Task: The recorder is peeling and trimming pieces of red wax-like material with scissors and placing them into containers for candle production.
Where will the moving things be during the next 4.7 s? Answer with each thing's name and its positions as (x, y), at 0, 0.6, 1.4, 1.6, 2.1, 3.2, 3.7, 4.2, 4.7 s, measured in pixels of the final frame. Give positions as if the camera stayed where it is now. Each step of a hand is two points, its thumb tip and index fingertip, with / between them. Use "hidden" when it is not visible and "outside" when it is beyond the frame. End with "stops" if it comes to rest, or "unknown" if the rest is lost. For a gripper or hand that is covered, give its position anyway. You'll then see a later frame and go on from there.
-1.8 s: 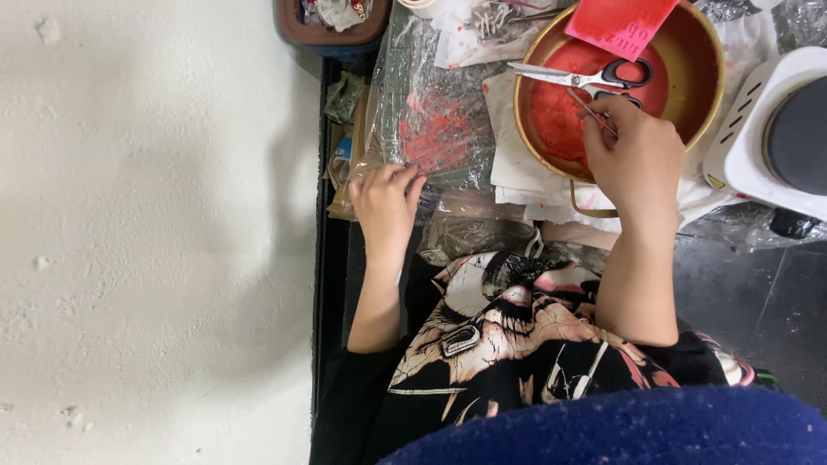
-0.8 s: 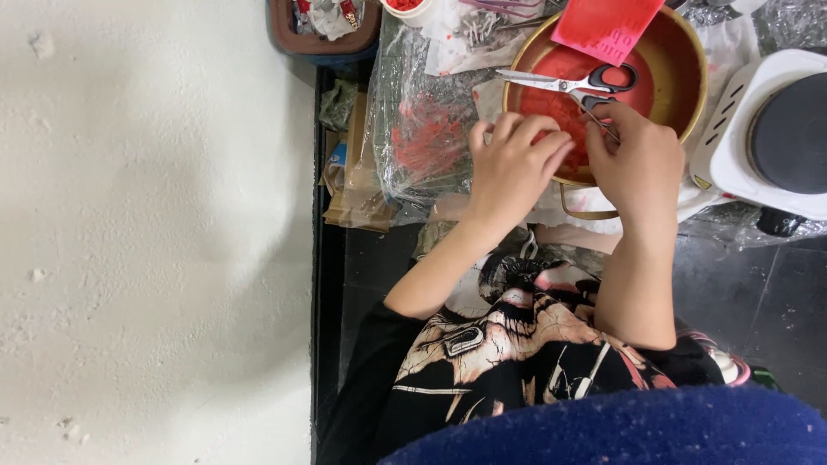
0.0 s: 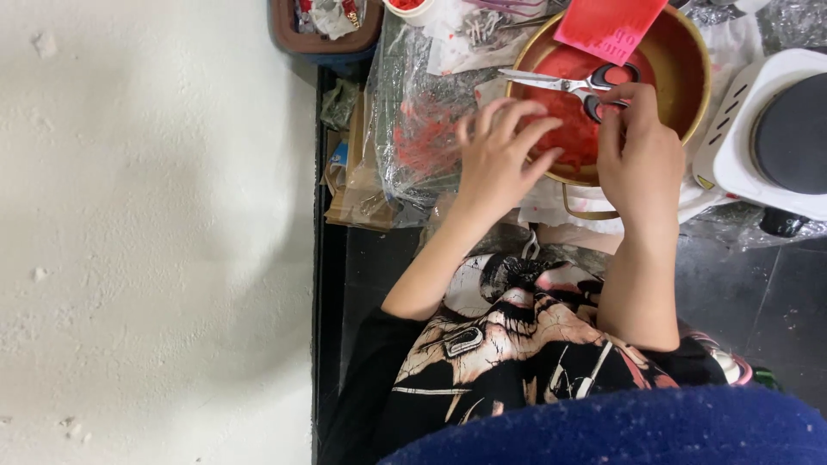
thin metal pick tool: (612, 105) (591, 117) (451, 143) (455, 134) (453, 136) (448, 145) stops
left hand: (560, 155)/(552, 129) (434, 142)/(427, 130) (433, 154)/(421, 135) (440, 147)/(420, 128) (438, 142)/(416, 126) (430, 151)/(419, 131) (431, 152)/(420, 132) (432, 144)/(423, 134) (426, 139)/(418, 141)
right hand: (613, 114)/(616, 104) (578, 124)/(577, 115) (461, 158)/(462, 149) (465, 149)/(462, 135) (460, 147)/(458, 136) stops

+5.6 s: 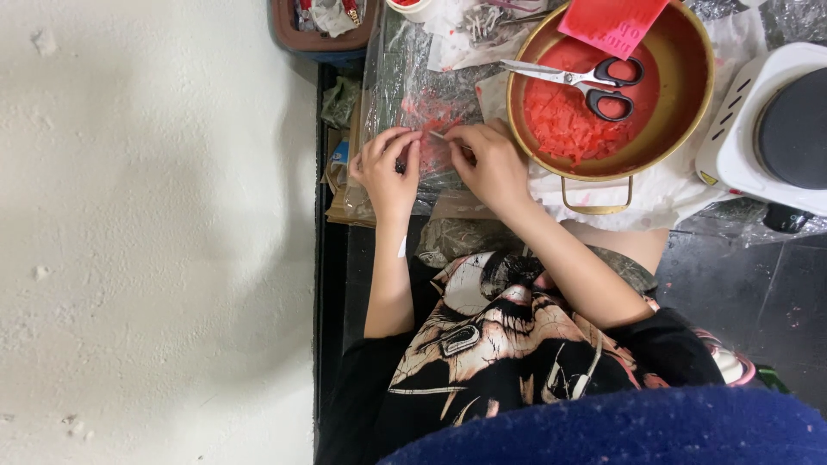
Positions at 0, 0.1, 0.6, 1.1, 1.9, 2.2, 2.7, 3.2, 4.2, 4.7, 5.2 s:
left hand: (418, 143)/(419, 136) (418, 144)/(419, 136) (422, 148)/(420, 137) (421, 149)/(420, 136) (422, 149)/(420, 136) (422, 150)/(419, 136) (423, 150)/(421, 136) (422, 151)/(420, 136) (424, 150)/(422, 143) (421, 148)/(417, 146) (410, 157)/(408, 151)

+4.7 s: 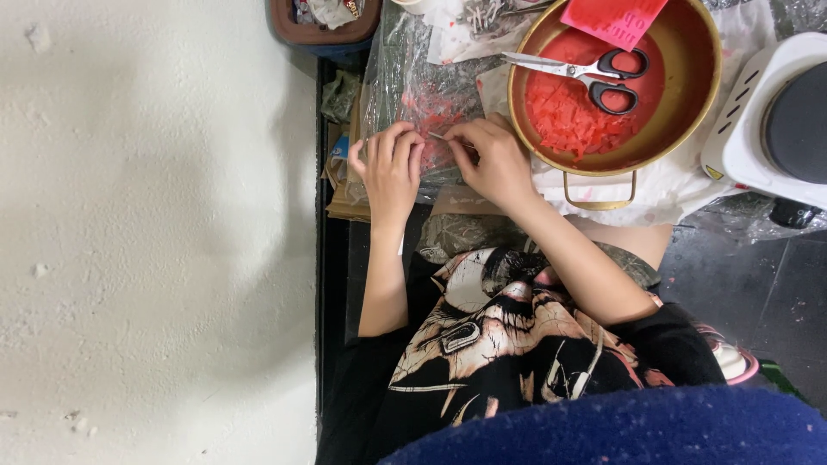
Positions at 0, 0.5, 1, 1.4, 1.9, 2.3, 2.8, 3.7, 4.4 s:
thin metal pick tool: (442, 137) (443, 138) (442, 138) (442, 138) (509, 118) (579, 96) (696, 60) (491, 126) (495, 109)
left hand: (422, 144)/(417, 141) (410, 152)/(408, 147) (420, 175)/(415, 169) (421, 174)/(416, 171) (470, 141)/(464, 138) (550, 122)/(548, 116) (471, 108)/(467, 71) (471, 126)/(468, 90) (481, 108)/(467, 78)
right hand: (454, 144)/(452, 138) (455, 146)/(453, 139) (455, 146)/(451, 139) (455, 145)/(452, 138) (452, 191)/(455, 173) (617, 168)/(612, 151) (689, 109)/(696, 93) (508, 142)/(500, 127) (507, 128)/(500, 110)

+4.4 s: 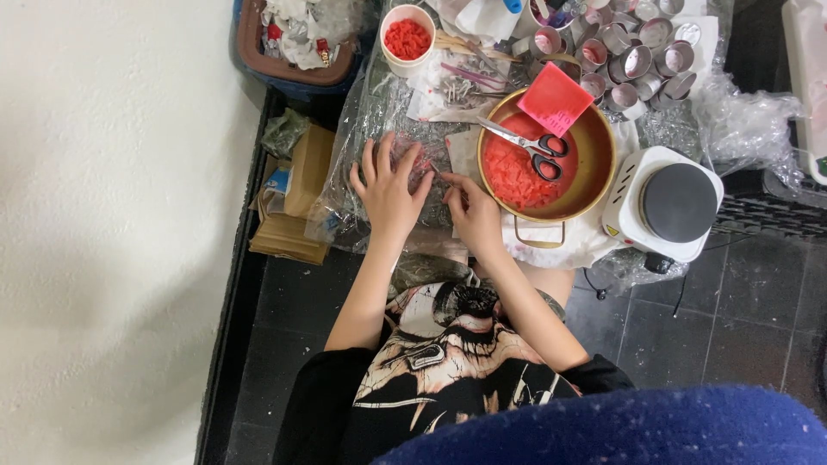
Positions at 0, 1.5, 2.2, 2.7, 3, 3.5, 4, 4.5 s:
thin metal pick tool: (442, 174) (438, 162) (436, 162) (438, 162) (429, 162) stops
left hand: (430, 173)/(417, 147) (429, 167)/(419, 141) (429, 168)/(417, 143) (430, 169)/(404, 142) (428, 169)/(395, 138) (416, 173)/(397, 148) stops
right hand: (453, 190)/(446, 175) (446, 167)/(447, 159) (443, 169)/(443, 162) (447, 170)/(446, 162) (439, 170)/(438, 162) (434, 170)/(434, 162) stops

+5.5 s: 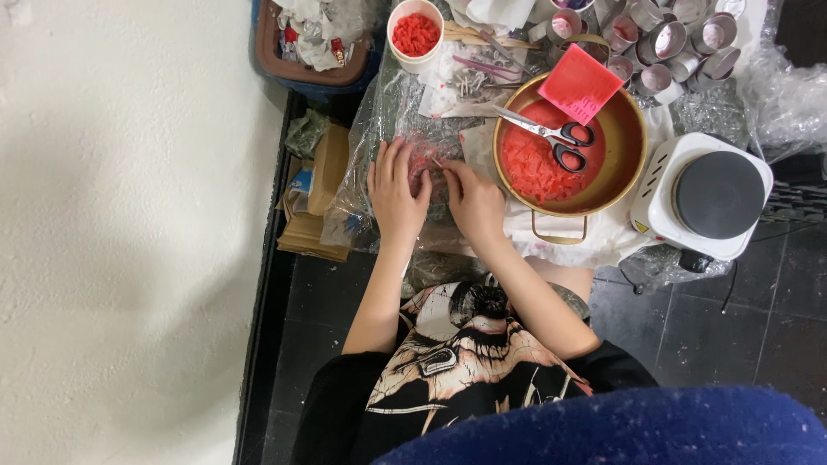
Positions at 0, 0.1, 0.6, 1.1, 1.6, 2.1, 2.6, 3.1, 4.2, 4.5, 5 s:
left hand: (423, 171)/(409, 147) (423, 170)/(416, 143) (424, 171)/(420, 148) (424, 172)/(410, 146) (424, 174)/(410, 148) (420, 151)/(416, 147) (496, 162)/(517, 134) (422, 178)/(400, 141) stops
right hand: (447, 171)/(447, 164) (446, 172)/(446, 164) (443, 172)/(443, 164) (441, 172)/(441, 165) (445, 170)/(444, 163) (441, 179)/(439, 171) (451, 181)/(466, 155) (447, 171)/(445, 166) stops

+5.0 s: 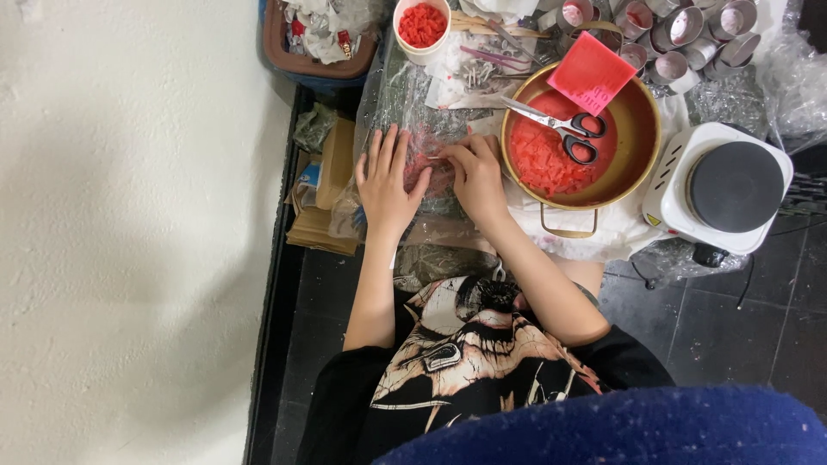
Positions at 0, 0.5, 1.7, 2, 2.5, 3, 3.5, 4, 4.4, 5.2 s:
thin metal pick tool: (437, 158) (436, 157) (430, 161) (435, 158) (495, 159) (561, 159) (634, 160) (672, 149) (657, 153) (658, 144)
pink square silicone mold with red wax: (591, 74) (591, 74) (591, 74) (591, 74) (591, 74) (591, 74) (591, 74) (587, 141) (557, 143) (569, 154)
left hand: (426, 168)/(404, 133) (426, 167)/(404, 131) (419, 168)/(418, 162) (413, 163)/(411, 161) (564, 157)/(572, 140) (551, 151)/(565, 144) (574, 131)/(573, 104) (586, 137)/(575, 123) (563, 156)/(545, 112) (586, 160)/(594, 122)
right hand: (454, 158)/(445, 152) (452, 157)/(444, 152) (444, 162)/(436, 157) (451, 160)/(444, 156) (463, 188)/(461, 172) (498, 206)/(503, 193) (636, 174)/(638, 169) (666, 156)/(640, 155) (606, 167)/(632, 173) (620, 161)/(633, 167)

